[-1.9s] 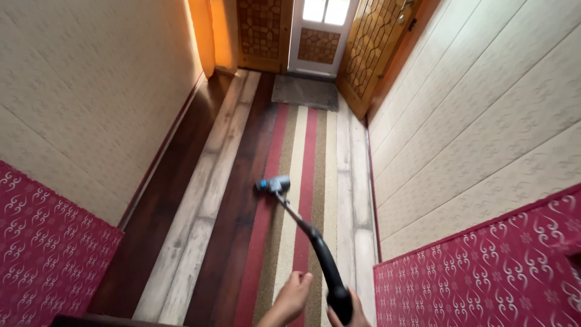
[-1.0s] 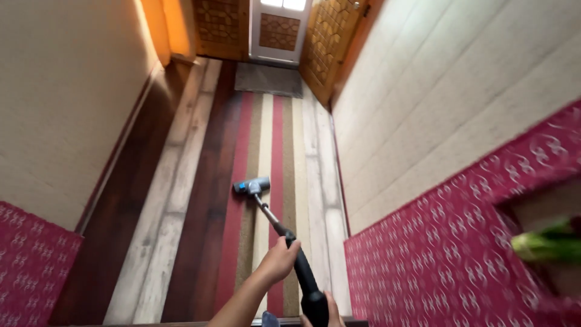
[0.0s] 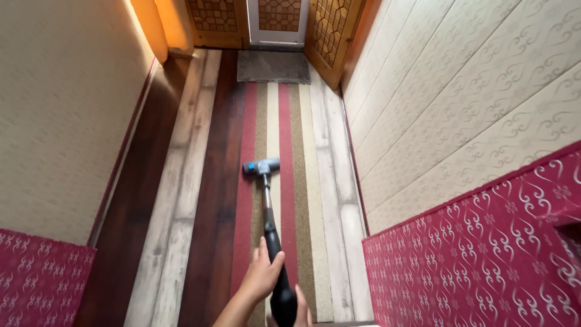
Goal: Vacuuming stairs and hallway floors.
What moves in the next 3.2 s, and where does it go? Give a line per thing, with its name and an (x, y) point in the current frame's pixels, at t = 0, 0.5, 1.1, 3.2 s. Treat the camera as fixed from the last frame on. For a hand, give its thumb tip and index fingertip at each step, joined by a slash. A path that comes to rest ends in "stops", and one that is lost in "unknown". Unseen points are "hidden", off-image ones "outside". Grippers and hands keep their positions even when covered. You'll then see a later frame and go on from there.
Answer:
vacuum cleaner wand with black handle and floor head: (270, 227) (281, 193) (296, 297) (296, 263)
left hand: (281, 254)/(260, 239) (259, 275)/(248, 266) outside/(313, 321) (307, 314)/(294, 300)
right hand: (271, 305)/(299, 276) (293, 257)/(314, 229) outside outside/(322, 320)

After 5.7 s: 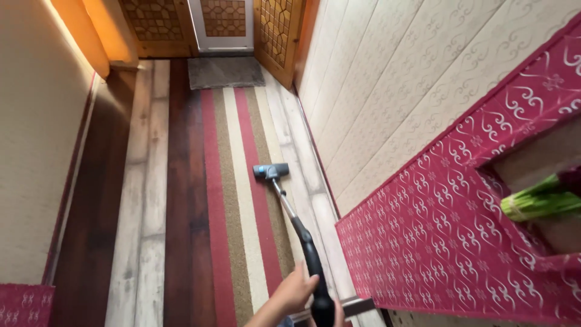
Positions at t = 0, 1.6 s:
vacuum cleaner wand with black handle and floor head: (300, 229) (313, 283)
left hand: (316, 278)/(297, 258) outside/(322, 319)
right hand: (307, 302)/(331, 286) outside

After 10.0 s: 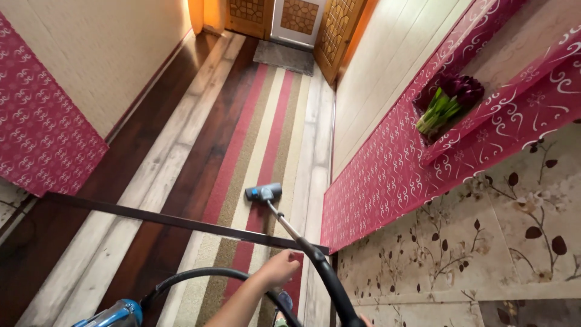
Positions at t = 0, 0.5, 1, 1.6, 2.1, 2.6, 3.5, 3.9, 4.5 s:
vacuum cleaner wand with black handle and floor head: hidden (321, 263) (302, 227) (258, 143) (238, 114) (229, 106) (221, 135) (221, 120) (228, 107)
left hand: (297, 264)/(293, 258) (345, 268)/(333, 274) (325, 241)/(303, 224) (261, 175)/(244, 160) (234, 130)/(227, 118) (222, 119)/(218, 112) (222, 160)/(212, 147) (232, 135)/(227, 133) (242, 120)/(240, 126)

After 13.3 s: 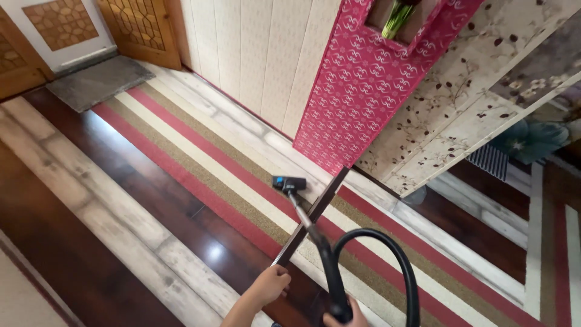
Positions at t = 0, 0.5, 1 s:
vacuum cleaner wand with black handle and floor head: (316, 234) (309, 212) (303, 193)
left hand: (289, 274)/(290, 273) (279, 269)/(280, 272) (271, 242)/(272, 245)

